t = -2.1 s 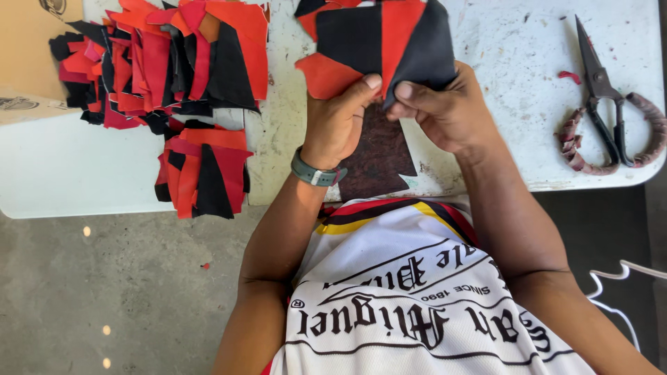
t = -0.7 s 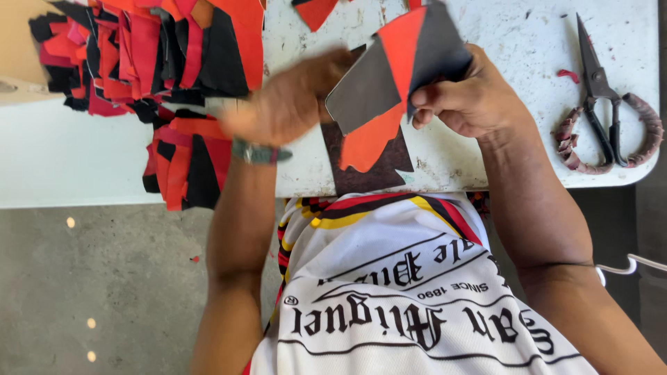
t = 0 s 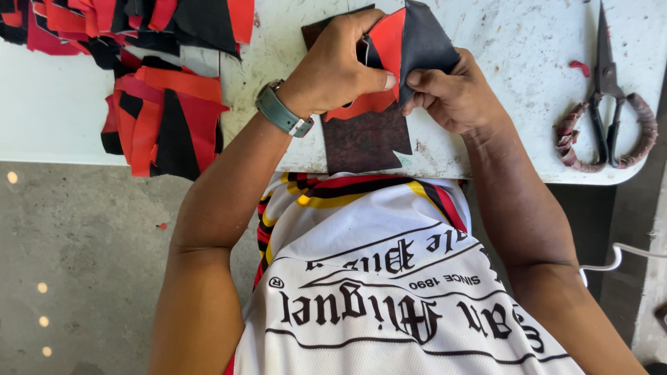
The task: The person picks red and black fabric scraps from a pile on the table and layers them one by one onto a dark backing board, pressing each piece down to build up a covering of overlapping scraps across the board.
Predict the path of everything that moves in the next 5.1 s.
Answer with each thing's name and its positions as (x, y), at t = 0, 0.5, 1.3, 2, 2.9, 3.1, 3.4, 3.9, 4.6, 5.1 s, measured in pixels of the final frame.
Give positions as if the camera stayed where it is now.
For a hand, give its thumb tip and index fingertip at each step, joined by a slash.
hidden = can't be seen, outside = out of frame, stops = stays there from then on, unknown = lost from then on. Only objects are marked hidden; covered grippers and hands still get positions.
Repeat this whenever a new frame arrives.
orange-red and black patchwork panel: (394, 60) (387, 61) (376, 87) (386, 94) (382, 73) (374, 77) (226, 110) (200, 127) (190, 123) (190, 123)
dark brown notched backing board: (361, 115) (361, 115) (361, 115) (361, 115) (361, 115) (361, 115) (349, 100) (357, 100) stops
left hand: (391, 80)/(393, 40) (378, 70)/(373, 38) (379, 70)/(372, 66) (386, 78)/(387, 81) (385, 39)/(384, 41) (374, 49)/(369, 45) (222, 91)/(209, 65) (213, 92)/(156, 36) outside outside
right hand: (413, 79)/(405, 76) (402, 84)/(399, 83) (393, 71)/(403, 77) (402, 79)/(405, 82) (403, 62)/(404, 59) (391, 64)/(400, 61) (365, 112)/(365, 83) (376, 93)/(374, 70) outside outside

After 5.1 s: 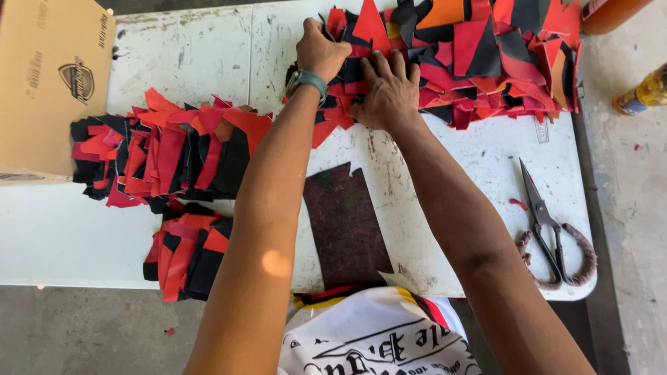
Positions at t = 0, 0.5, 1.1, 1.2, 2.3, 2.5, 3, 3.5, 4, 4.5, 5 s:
crimson and black two-tone scrap: hidden (302, 44) (362, 204) (358, 206) (342, 219) (338, 215) (337, 215) (337, 215) (341, 218) (356, 227) (340, 207)
black fabric scrap: hidden hidden (374, 171) (375, 173) (394, 163) (397, 168) (390, 175) (375, 176) (388, 204) (387, 213) (383, 211)
left hand: (346, 41)/(321, 22) (278, 38)/(282, 26) (354, 183)/(345, 151) (350, 191)/(348, 169) (340, 200)/(346, 186) (343, 195)/(352, 183) (362, 162)/(359, 159) (360, 144)/(355, 139) (345, 209)/(342, 190) (364, 235)/(364, 220) (361, 231)/(370, 229)
right hand: (357, 110)/(367, 57) (357, 107)/(365, 51) (369, 161)/(355, 155) (373, 155)/(357, 155) (389, 159)/(386, 147) (392, 161)/(390, 148) (383, 168)/(383, 158) (380, 186)/(365, 169) (395, 215)/(368, 183) (389, 226)/(367, 186) (386, 228)/(365, 188)

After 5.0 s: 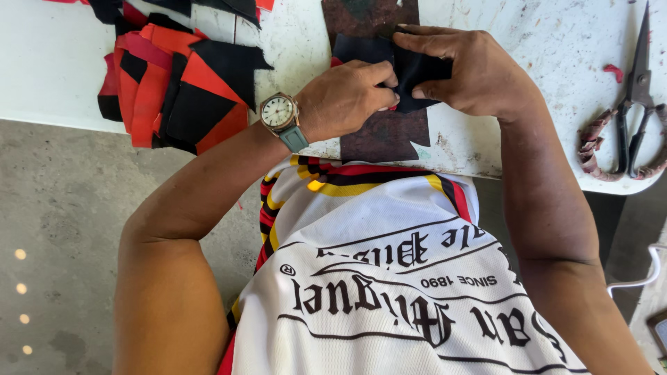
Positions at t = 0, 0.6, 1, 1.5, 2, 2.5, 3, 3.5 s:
dark brown notched backing board: (377, 78) (397, 72) stops
crimson and black two-tone scrap: (363, 65) (391, 81) (384, 78) (387, 79) (382, 77) (393, 81) stops
black fabric scrap: (419, 75) (417, 23) (411, 23) (403, 24) stops
left hand: (383, 101)/(394, 100) (407, 50)/(409, 24) (395, 28)/(404, 9) (376, 29)/(391, 16) (380, 26)/(394, 13) (379, 30)/outside (378, 32)/(387, 1) (386, 31)/outside
right hand: (416, 100)/(402, 39) (411, 24)/outside (406, 118)/(417, 77) (411, 117)/(418, 76) (403, 119)/(404, 66) (408, 131)/(414, 91) (492, 98)/(490, 94) (494, 91)/(494, 85)

